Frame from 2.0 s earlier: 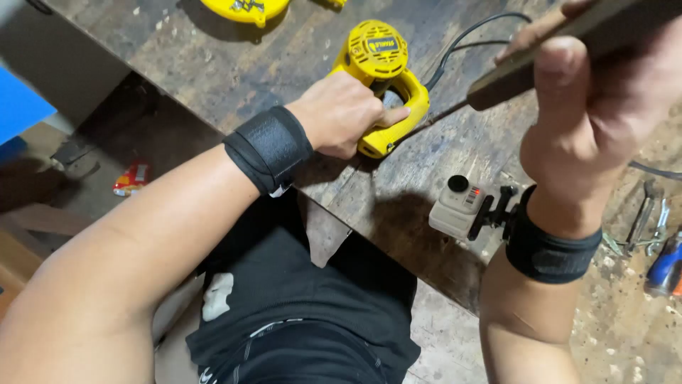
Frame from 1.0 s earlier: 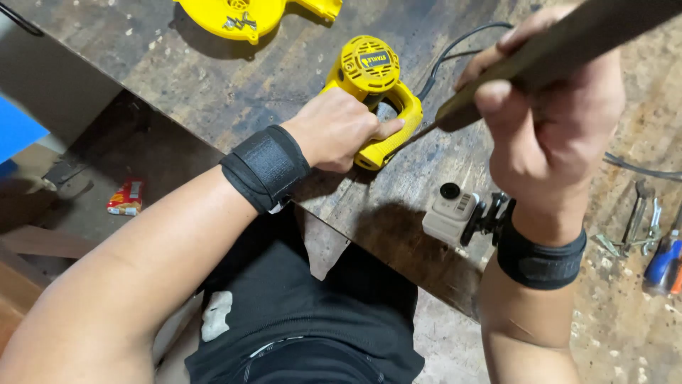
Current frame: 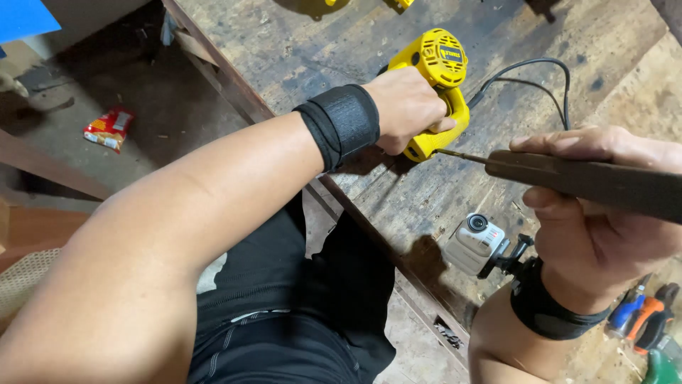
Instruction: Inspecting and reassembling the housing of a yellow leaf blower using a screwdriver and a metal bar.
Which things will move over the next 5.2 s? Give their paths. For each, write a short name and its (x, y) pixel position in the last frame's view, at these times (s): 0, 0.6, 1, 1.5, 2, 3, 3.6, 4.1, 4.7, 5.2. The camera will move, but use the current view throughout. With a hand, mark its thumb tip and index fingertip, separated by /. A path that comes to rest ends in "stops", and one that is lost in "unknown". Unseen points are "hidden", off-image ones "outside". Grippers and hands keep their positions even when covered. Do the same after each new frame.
yellow blower motor housing with handle: (437, 92) (434, 98) (434, 99) (432, 99) (432, 100) (512, 155) stops
screwdriver with long dark bar handle: (581, 179) (574, 126) (620, 101) (531, 86) (528, 81) (559, 79) (596, 89) (603, 94) (613, 116) (611, 100)
left hand: (403, 135)/(427, 133) (410, 139)/(417, 140) (398, 133)/(439, 134) (397, 141)/(421, 137) (396, 140)/(421, 134) (617, 124)/(629, 66) (625, 104)/(660, 83) (636, 122)/outside (636, 121)/outside (661, 125)/outside
right hand: (535, 171)/(572, 161) (628, 113)/(578, 100) (566, 114)/(596, 110) (491, 123)/(490, 102) (475, 118)/(483, 107) (443, 146)/(453, 130) (508, 137)/(524, 109) (506, 147)/(525, 107) (539, 151)/(566, 94) (505, 163)/(525, 124)

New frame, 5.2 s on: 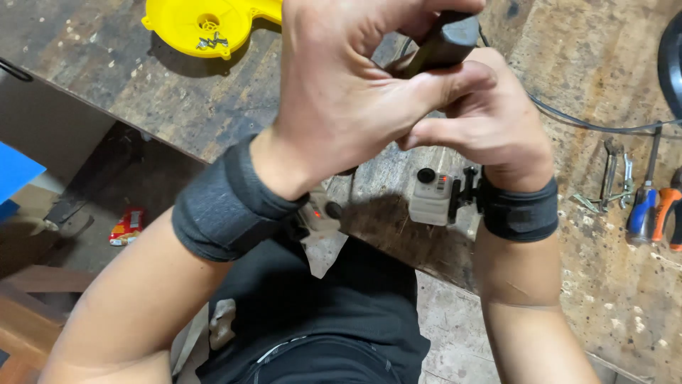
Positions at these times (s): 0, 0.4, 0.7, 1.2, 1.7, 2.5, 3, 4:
screwdriver with long dark bar handle: (435, 53) (444, 52) (453, 54) (446, 67) (448, 60) (444, 48) (430, 47) (435, 72)
left hand: (468, 62)/(455, 21) (484, 75)/(507, 15) (436, 79)/(502, 28) (456, 70)/(481, 8) (432, 81)/(481, 17) (441, 68)/(494, 22) (456, 55)/(478, 35) (445, 100)/(485, 85)
right hand: (400, 138)/(398, 98) (392, 103)/(412, 71) (401, 135)/(396, 97) (400, 139)/(399, 92) (399, 138)/(398, 65) (388, 116)/(401, 54) (379, 140)/(377, 76) (406, 148)/(392, 75)

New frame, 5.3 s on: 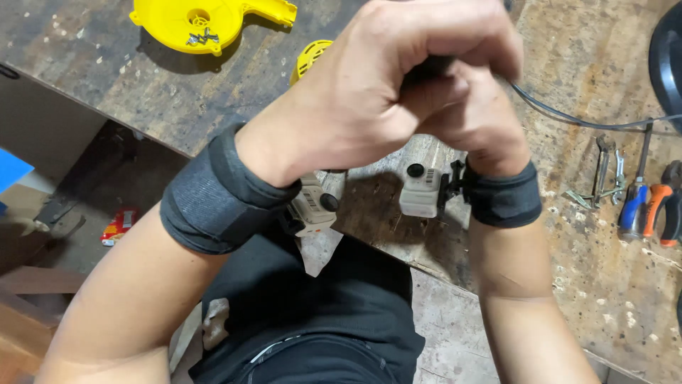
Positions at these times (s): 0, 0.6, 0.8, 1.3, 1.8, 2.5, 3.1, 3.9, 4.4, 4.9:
screwdriver with long dark bar handle: (426, 70) (419, 65) (415, 66) (409, 71) (409, 76) (408, 67) (399, 49) (384, 54) (403, 70) (403, 67)
left hand: (436, 82)/(485, 69) (432, 82)/(465, 73) (434, 75)/(462, 73) (429, 83)/(456, 75) (420, 83)/(470, 71) (415, 82)/(468, 54) (415, 64)/(462, 26) (392, 70)/(429, 38) (401, 80)/(438, 55) (405, 85)/(446, 30)
right hand: (396, 112)/(396, 80) (398, 117)/(395, 69) (396, 118)/(396, 91) (399, 132)/(398, 100) (400, 121)/(395, 81) (384, 130)/(379, 84) (377, 117)/(376, 61) (367, 122)/(356, 70) (379, 129)/(370, 88) (372, 124)/(366, 89)

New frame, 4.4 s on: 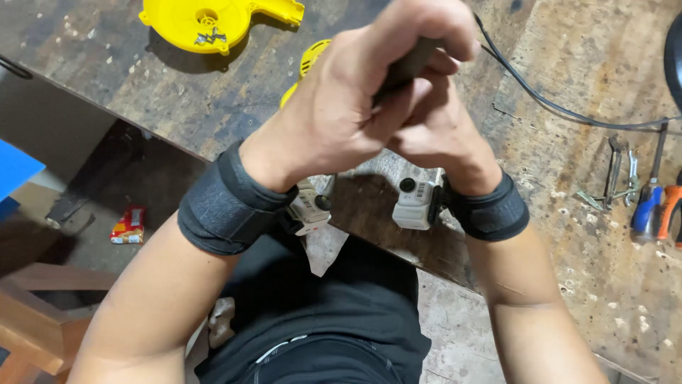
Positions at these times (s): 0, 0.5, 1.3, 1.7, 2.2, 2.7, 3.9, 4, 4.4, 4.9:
yellow blower motor housing with handle: (309, 66) (309, 66) (309, 66) (332, 103) (341, 96) (348, 95) (354, 127) (354, 127) (346, 96) (347, 103)
screwdriver with long dark bar handle: (403, 70) (403, 67) (380, 51) (369, 64) (373, 42) (408, 50) (412, 88) (422, 65) (418, 81) (420, 84)
left hand: (401, 81)/(439, 57) (405, 87)/(447, 31) (377, 78)/(414, 30) (297, 95)/(310, 56) (318, 159)/(308, 115) (339, 158)/(313, 120) (439, 61)/(453, 26) (363, 17)/(380, 5) (340, 99)/(388, 41) (346, 97)/(375, 42)
right hand: (379, 129)/(370, 88) (372, 125)/(366, 89) (375, 126)/(371, 117) (343, 122)/(329, 104) (353, 105)/(347, 88) (370, 112)/(389, 100) (412, 109)/(405, 88) (409, 94)/(400, 79) (408, 110)/(398, 91) (402, 113)/(399, 88)

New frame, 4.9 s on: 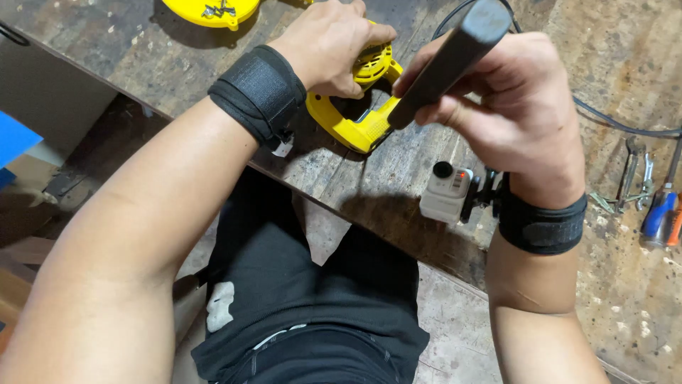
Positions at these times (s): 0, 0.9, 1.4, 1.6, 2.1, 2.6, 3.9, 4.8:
yellow blower motor housing with handle: (358, 94) (365, 109) (368, 115) (362, 122) (372, 113) (366, 104) (362, 94) (356, 97)
screwdriver with long dark bar handle: (439, 73) (427, 91) (431, 108) (445, 103) (481, 69) (431, 90) (471, 22) (538, 38)
left hand: (357, 88)/(391, 32) (368, 93)/(391, 40) (364, 104)/(366, 59) (366, 109)/(368, 58) (365, 102)/(382, 44) (363, 85)/(380, 34) (353, 82)/(363, 34) (362, 92)/(350, 27)
right hand: (417, 104)/(416, 76) (423, 115)/(415, 99) (428, 139)/(416, 110) (437, 137)/(427, 101) (460, 108)/(468, 90) (398, 130)/(402, 99) (431, 53)/(439, 21) (510, 23)/(524, 31)

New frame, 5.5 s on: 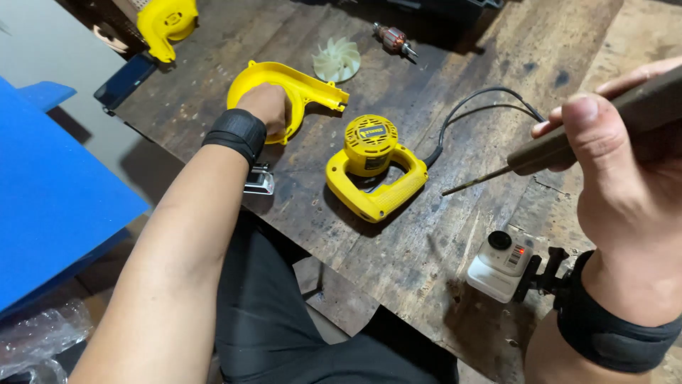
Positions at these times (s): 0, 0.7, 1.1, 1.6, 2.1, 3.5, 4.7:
screwdriver with long dark bar handle: (607, 126) (588, 100) (547, 95) (576, 91) (595, 91) (581, 84) (527, 79)
left hand: (278, 124)/(286, 116) (285, 121)/(286, 114) (362, 146)/(378, 138) (416, 161)/(426, 160) (411, 166)/(420, 165) (411, 166)/(420, 167) (421, 169)/(427, 168)
right hand: (576, 109)/(589, 101) (554, 123)/(574, 106) (516, 119)/(536, 123) (563, 85)/(563, 93) (588, 84)/(608, 69) (564, 81)/(593, 50) (493, 88)/(521, 79)

